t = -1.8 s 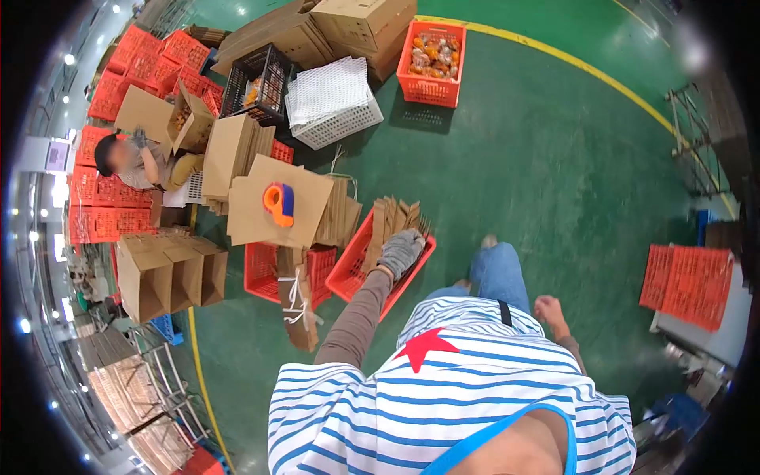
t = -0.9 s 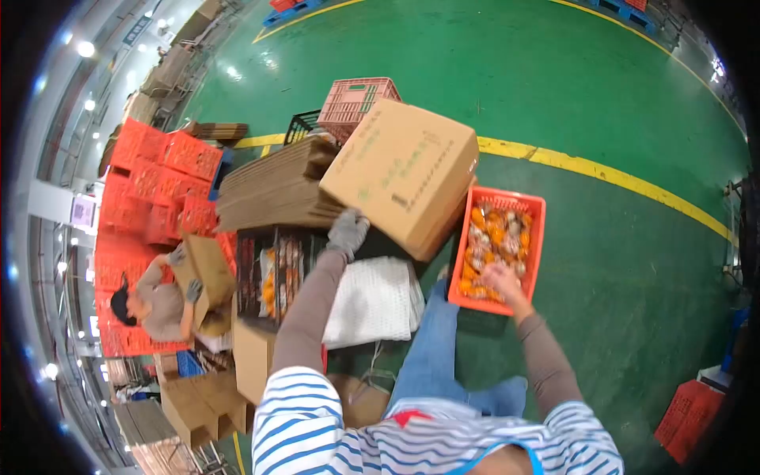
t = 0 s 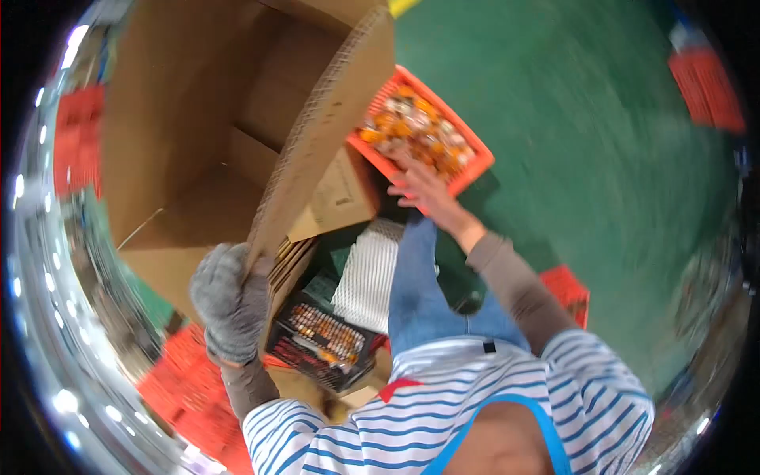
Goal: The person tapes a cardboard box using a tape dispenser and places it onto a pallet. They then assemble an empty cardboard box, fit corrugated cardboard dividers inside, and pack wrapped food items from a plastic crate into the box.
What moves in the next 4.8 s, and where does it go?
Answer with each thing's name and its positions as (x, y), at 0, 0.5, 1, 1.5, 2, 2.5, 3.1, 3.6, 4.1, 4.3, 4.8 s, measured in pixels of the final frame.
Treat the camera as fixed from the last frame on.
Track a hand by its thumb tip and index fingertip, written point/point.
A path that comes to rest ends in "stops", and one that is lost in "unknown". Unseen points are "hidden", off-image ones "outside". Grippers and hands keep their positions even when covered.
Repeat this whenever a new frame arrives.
open printed cardboard box: (237, 142) (549, 197) (514, 242) (489, 244) (496, 226) (504, 209) (522, 222) (523, 232) stops
orange and blue tape dispenser: (494, 400) (494, 400) (494, 400) (494, 400) (494, 400) (494, 400) (494, 400) (483, 399) (471, 399) (465, 398) (436, 352)
left hand: (267, 259)/(253, 254) (559, 275)/(563, 272) (512, 272)/(512, 271) (475, 205)/(475, 192) (449, 185)/(448, 183) (486, 200)/(484, 199) (467, 177)/(467, 174) (470, 167)/(472, 160) unknown
right hand: (415, 173)/(405, 165) (623, 301)/(619, 284) (542, 312)/(539, 301) (530, 298)/(525, 291) (530, 285)/(526, 280) (544, 300)/(545, 300) (511, 371)/(513, 378) (482, 389)/(485, 396) unknown

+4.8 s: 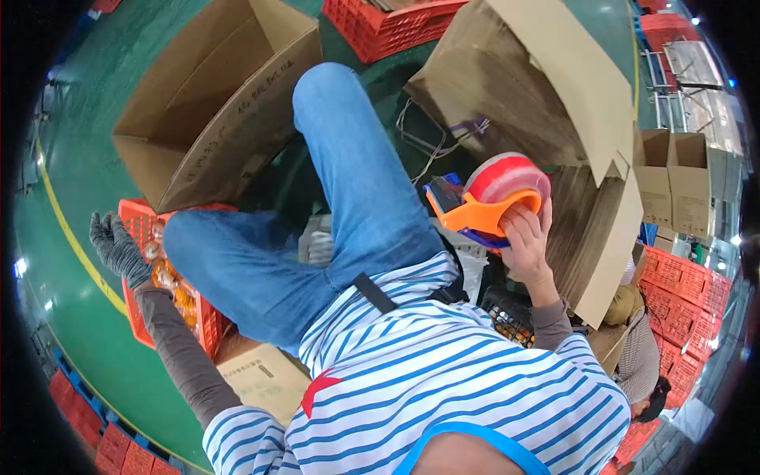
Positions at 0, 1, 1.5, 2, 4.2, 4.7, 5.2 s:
orange and blue tape dispenser: (489, 202) (457, 188) (456, 190) (455, 183) stops
flat cardboard liner sheet: (570, 77) (570, 77) (570, 77) (570, 77) (265, 111) (262, 114) (268, 103)
left hand: (114, 216)/(101, 212) (136, 216)/(123, 199) (132, 212)/(119, 192) (147, 146)/(134, 130) (262, 143)/(248, 121) (251, 133)/(246, 118) (246, 97)/(244, 77)
right hand: (510, 232)/(505, 220) (460, 210)/(462, 198) (463, 209)/(462, 200) (499, 172)/(511, 156) (270, 123)/(255, 112) (216, 39)/(212, 32) outside

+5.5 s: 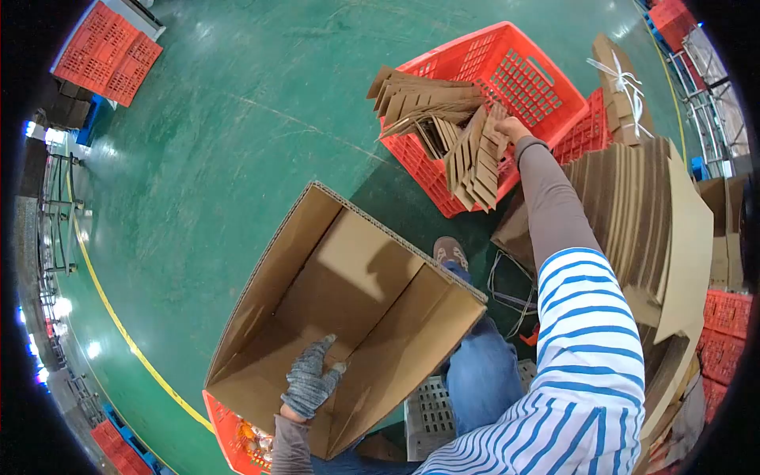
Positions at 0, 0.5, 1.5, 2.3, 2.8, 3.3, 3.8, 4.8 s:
slotted cardboard divider grid: (481, 160) (479, 163) (482, 160) (537, 155) (540, 141) (513, 340) outside (300, 302)
left hand: (344, 368)/(332, 339) (340, 352)/(329, 326) (336, 354)/(326, 330) (336, 358)/(327, 334) (336, 355)/(327, 332) (283, 390)/(257, 372) (296, 473)/(265, 448) (283, 350)/(278, 341)
right hand: (496, 121)/(502, 122) (483, 128)/(495, 130) (490, 112)/(490, 115) (507, 112)/(506, 115) (511, 107)/(509, 112) outside (306, 472)/(288, 473) (319, 280)/(316, 274)

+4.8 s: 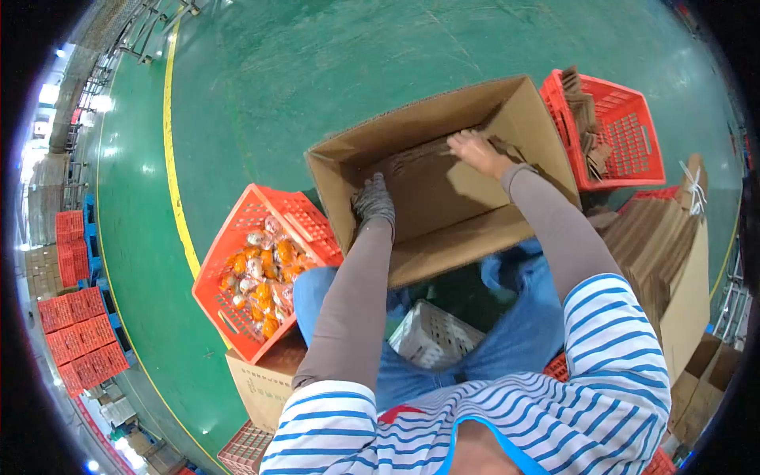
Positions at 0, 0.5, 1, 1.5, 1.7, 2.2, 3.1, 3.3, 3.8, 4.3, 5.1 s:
slotted cardboard divider grid: (427, 154) (418, 153) (425, 154) (437, 181) (437, 182) (436, 185) (408, 213) stops
left hand: (375, 185)/(372, 179) (413, 188)/(409, 166) (426, 180)/(422, 158) (441, 223)/(440, 215) (424, 214)/(420, 206) (404, 212)/(405, 184) (263, 220)/(255, 210) (241, 276)/(232, 279) (246, 290)/(237, 291) (256, 285)/(253, 286) (257, 277)/(257, 270)
right hand: (454, 150)/(455, 144) (443, 147)/(444, 142) (446, 147)/(454, 144) (453, 151)/(455, 142) (463, 185)/(459, 175) (469, 191)/(460, 176) (329, 174)/(326, 162) (241, 263)/(241, 249) (264, 266)/(273, 247) (257, 276)/(261, 245) (262, 276)/(270, 249)

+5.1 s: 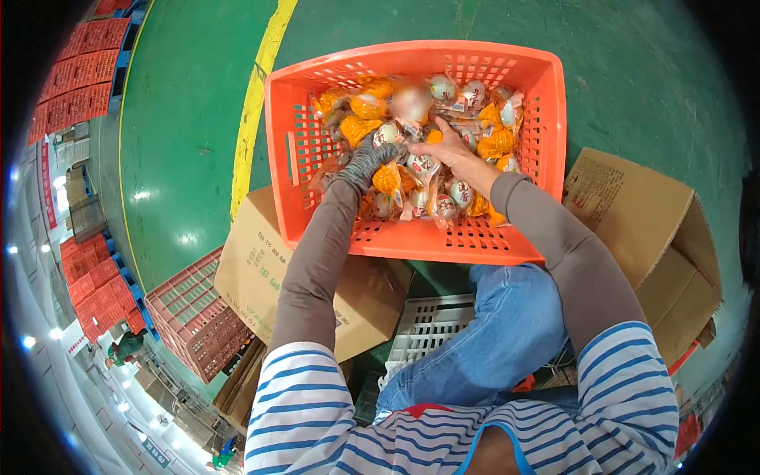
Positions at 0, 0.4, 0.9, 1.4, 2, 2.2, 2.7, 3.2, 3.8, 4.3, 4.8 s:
bunch of wrapped eggs: (406, 166) (424, 173) (473, 146) (705, 307) (643, 265) (629, 248) (645, 275) stops
bunch of wrapped eggs: hidden hidden hidden hidden hidden hidden (419, 118) (419, 118) (418, 124) (427, 129) (437, 124)
left hand: (402, 142)/(399, 128) (416, 153)/(413, 127) (460, 95)/(469, 82) unknown
right hand: (412, 149)/(436, 118) (425, 163)/(425, 129) (474, 108)/(479, 66) (722, 232)/(721, 176) (657, 256)/(655, 239) (642, 255)/(644, 233) (685, 273)/(687, 255) (468, 88)/(474, 86) (436, 100)/(457, 85) (427, 132)/(443, 113) (457, 204)/(494, 134)

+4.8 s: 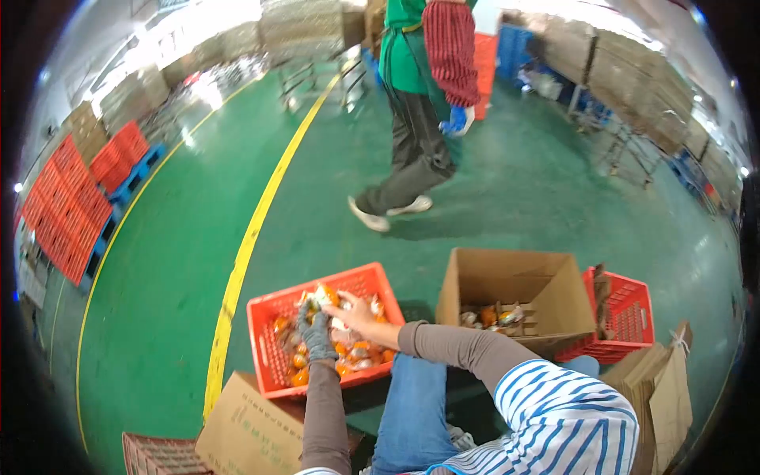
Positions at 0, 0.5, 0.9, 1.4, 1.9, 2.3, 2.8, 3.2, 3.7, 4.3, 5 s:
bunch of wrapped eggs: (323, 303) (519, 265) (505, 299) (488, 311) (485, 316) stops
single wrapped egg: hidden hidden hidden hidden (501, 302) (501, 305) (523, 295) (520, 307) (517, 303) (511, 297) hidden
left hand: (325, 309)/(310, 298) (526, 271)/(514, 255) (500, 289)/(499, 291) (473, 294)/(481, 299) (481, 322)/(478, 321) (479, 342)/(477, 336) (508, 314)/(509, 309) (512, 322)/(511, 314) (496, 307)/(498, 298) (481, 311)/(476, 302) (457, 347)/(453, 346)
right hand: (326, 308)/(336, 294) (531, 272)/(531, 262) (510, 285)/(508, 290) (506, 306)/(503, 305) (504, 309)/(501, 305) (500, 307)/(503, 309) (526, 302)/(527, 297) (527, 312)/(527, 309) (514, 305)/(513, 304) (518, 301)/(519, 298) (488, 347)/(488, 341)

